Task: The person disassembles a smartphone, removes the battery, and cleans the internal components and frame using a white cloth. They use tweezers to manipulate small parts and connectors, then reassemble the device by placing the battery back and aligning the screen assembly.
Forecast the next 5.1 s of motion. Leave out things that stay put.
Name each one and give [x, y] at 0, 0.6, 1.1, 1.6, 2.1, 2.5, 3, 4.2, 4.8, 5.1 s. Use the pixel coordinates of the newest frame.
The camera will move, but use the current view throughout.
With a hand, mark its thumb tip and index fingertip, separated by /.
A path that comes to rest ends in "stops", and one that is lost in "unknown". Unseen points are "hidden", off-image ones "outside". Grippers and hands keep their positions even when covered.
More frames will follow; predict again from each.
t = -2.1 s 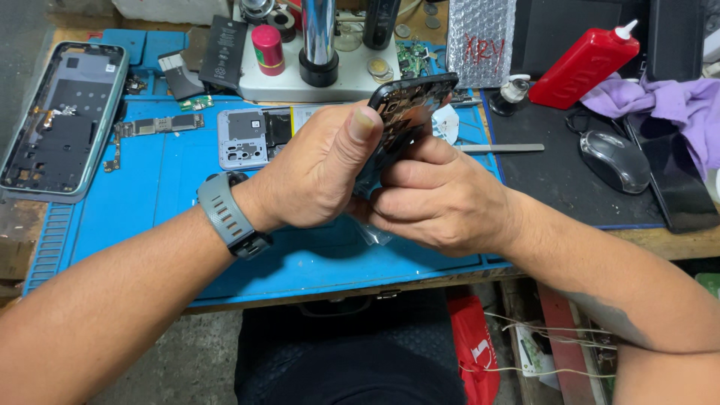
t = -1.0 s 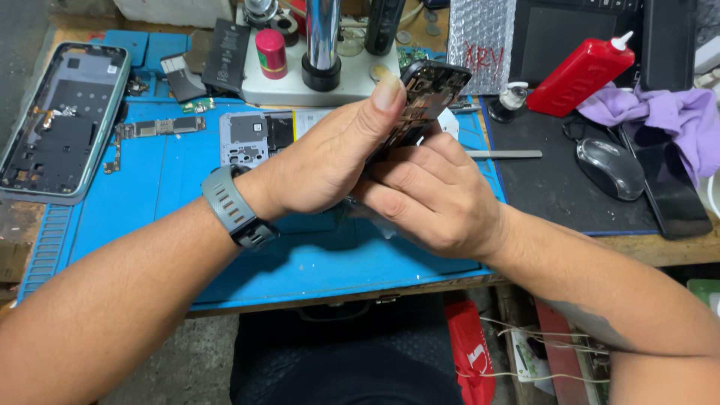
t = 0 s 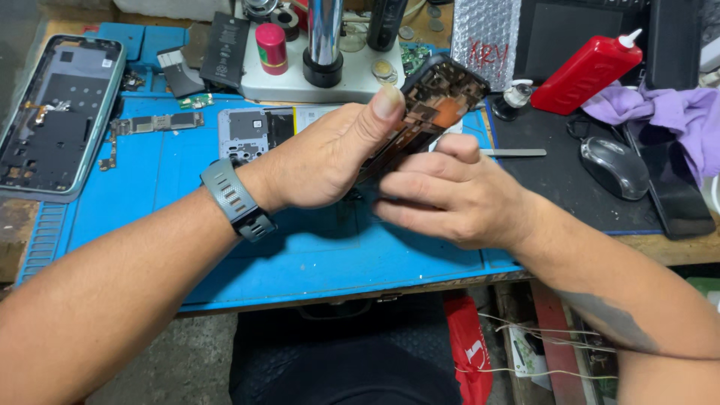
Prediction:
opened smartphone with orange flex cables: [425, 118] [427, 121] [438, 127] [454, 136] [460, 141] [460, 149] [411, 104] [394, 128] [385, 113] [385, 114]
clear plastic film: [394, 203] [386, 186] [395, 185] [404, 187] [410, 192] [408, 203] [523, 297] hidden hidden hidden
left hand: [384, 89]/[409, 158] [387, 107]/[411, 160] [398, 121]/[416, 170] [420, 135]/[415, 175] [426, 145]/[430, 180] [420, 146]/[447, 166] [368, 33]/[452, 88] [365, 49]/[441, 83] [352, 77]/[413, 70] [350, 85]/[408, 77]
right hand: [410, 209]/[384, 203] [425, 208]/[398, 200] [432, 211]/[407, 204] [442, 235]/[418, 213] [441, 242]/[416, 217] [443, 242]/[407, 224] [508, 291]/[550, 301] [509, 387]/[502, 351] [384, 117]/[417, 81] [383, 110]/[410, 88]

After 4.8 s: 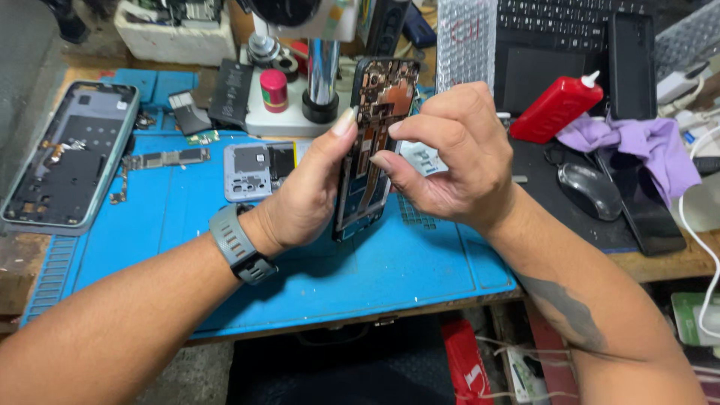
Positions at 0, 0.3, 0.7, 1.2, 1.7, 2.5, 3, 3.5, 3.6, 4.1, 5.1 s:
opened smartphone with orange flex cables: [374, 149] [373, 149] [376, 150] [381, 158] [377, 154] [349, 132] [364, 145] [361, 141] [361, 143] [355, 139] [353, 150]
metal tweezers: [519, 179] [519, 179] [519, 179] [519, 179] [519, 179] [519, 179] [519, 179] [519, 179] [519, 179] [519, 179] [390, 170]
left hand: [343, 119]/[397, 110] [341, 126]/[393, 117] [343, 127]/[399, 121] [360, 145]/[405, 106] [348, 137]/[406, 115] [302, 98]/[379, 97] [328, 109]/[392, 106] [317, 98]/[371, 93] [317, 98]/[372, 91] [317, 89]/[390, 99] [315, 84]/[386, 104]
right hand: [372, 153]/[399, 123] [371, 146]/[393, 128] [373, 145]/[390, 128] [376, 151]/[401, 134] [369, 153]/[390, 117] [350, 219]/[356, 215] [397, 207]/[420, 126] [356, 182]/[351, 158] [367, 167]/[368, 152] [494, 147]/[496, 126] [405, 166]/[416, 158]

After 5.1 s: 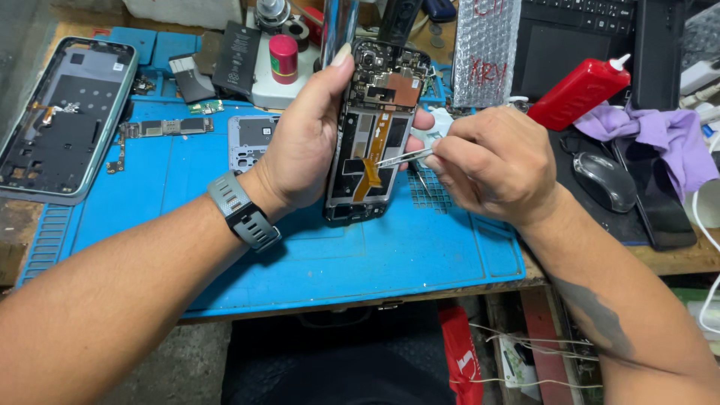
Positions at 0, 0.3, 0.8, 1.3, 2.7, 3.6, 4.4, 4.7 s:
metal tweezers: [419, 155] [416, 149] [413, 150] [412, 149] [423, 142] [435, 135] [411, 149] [415, 148]
left hand: [341, 58]/[413, 86] [342, 60]/[410, 86] [351, 64]/[415, 79] [357, 65]/[418, 80] [359, 66]/[422, 86] [368, 174]/[414, 62] [388, 130]/[419, 101] [386, 129]/[418, 103]
right hand: [426, 153]/[441, 145] [422, 149]/[437, 138] [421, 147]/[436, 136] [420, 143]/[430, 138] [425, 144]/[439, 135] [445, 133]/[452, 123] [420, 152]/[422, 141] [420, 150]/[425, 140]

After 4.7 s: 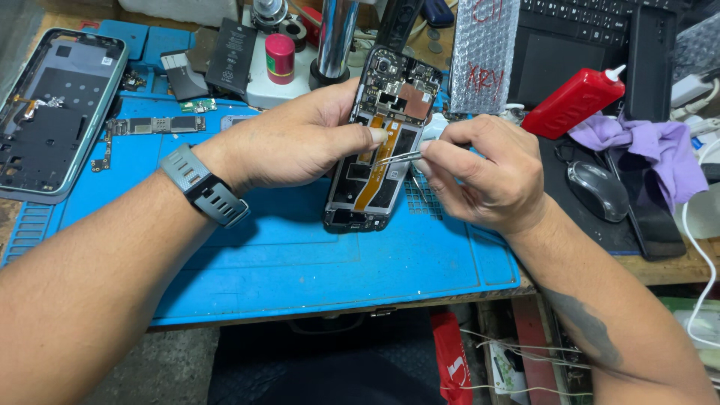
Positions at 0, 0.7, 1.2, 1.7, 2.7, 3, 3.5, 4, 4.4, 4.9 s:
metal tweezers: [412, 155] [408, 156] [404, 158] [415, 154] [407, 158] [405, 157] [402, 156] [469, 170] [494, 161] [494, 161]
left hand: [382, 134]/[415, 108] [384, 134]/[421, 103] [384, 134]/[420, 103] [375, 131]/[410, 103] [381, 126]/[414, 108] [380, 128]/[410, 109] [377, 125]/[409, 105] [371, 133]/[410, 79] [346, 65]/[413, 66] [340, 58]/[415, 44]
right hand: [417, 156]/[422, 147] [415, 159]/[421, 148] [411, 159]/[418, 149] [417, 155]/[428, 147] [409, 162]/[420, 156] [408, 162]/[421, 154] [407, 159]/[418, 150] [455, 173]/[482, 163] [412, 166]/[439, 131] [377, 135]/[399, 119]

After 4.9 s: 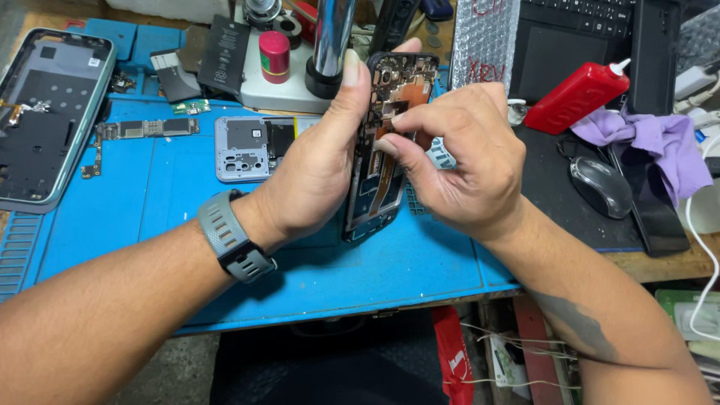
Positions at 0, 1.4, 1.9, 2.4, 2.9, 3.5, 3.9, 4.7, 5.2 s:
opened smartphone with orange flex cables: [385, 146] [362, 134] [373, 143] [378, 141] [380, 134] [383, 139] [384, 143] [388, 140] [398, 149]
left hand: [344, 65]/[417, 49] [304, 43]/[390, 39] [337, 56]/[413, 95] [343, 62]/[409, 83] [385, 140]/[393, 62] [390, 140]/[416, 82] [387, 139]/[418, 103] [387, 140]/[421, 106] [402, 152]/[428, 82]
right hand: [381, 141]/[403, 125] [373, 229]/[388, 221] [388, 167]/[363, 165] [379, 185]/[356, 171] [377, 182]/[372, 165] [382, 176]/[371, 166] [381, 180]/[372, 170] [411, 180]/[415, 172] [583, 357]/[607, 347]

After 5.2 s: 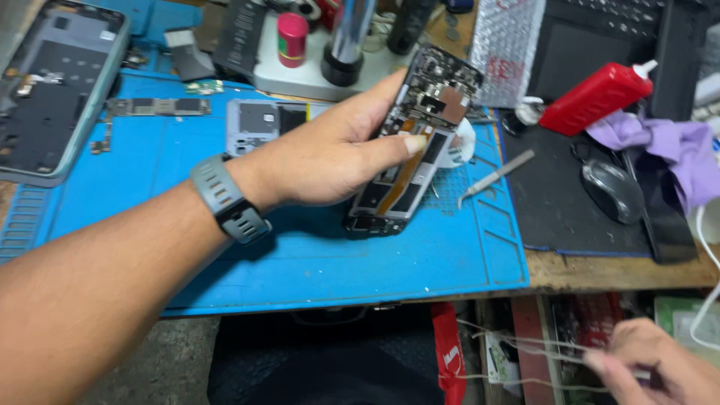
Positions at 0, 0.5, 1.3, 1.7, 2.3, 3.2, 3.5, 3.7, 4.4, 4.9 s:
opened smartphone with orange flex cables: [413, 142] [423, 160] [422, 166] [414, 159] [415, 165] [444, 164] [444, 165] [447, 165] [443, 170] [476, 148]
left hand: [417, 145]/[449, 71] [425, 170]/[463, 121] [426, 191]/[470, 115] [436, 177]/[459, 118] [404, 113]/[464, 127] [411, 237]/[428, 188] [416, 239]/[431, 193] [418, 240]/[433, 193] [413, 241]/[431, 189] [505, 232]/[512, 137]
right hand: [585, 358]/[611, 350] [515, 251]/[542, 235] [419, 163]/[445, 152] [422, 252]/[431, 244] [414, 177]/[452, 70] [422, 203]/[478, 88] [424, 204]/[479, 89] [427, 206]/[481, 90] [427, 208]/[479, 94] [477, 259]/[552, 251]

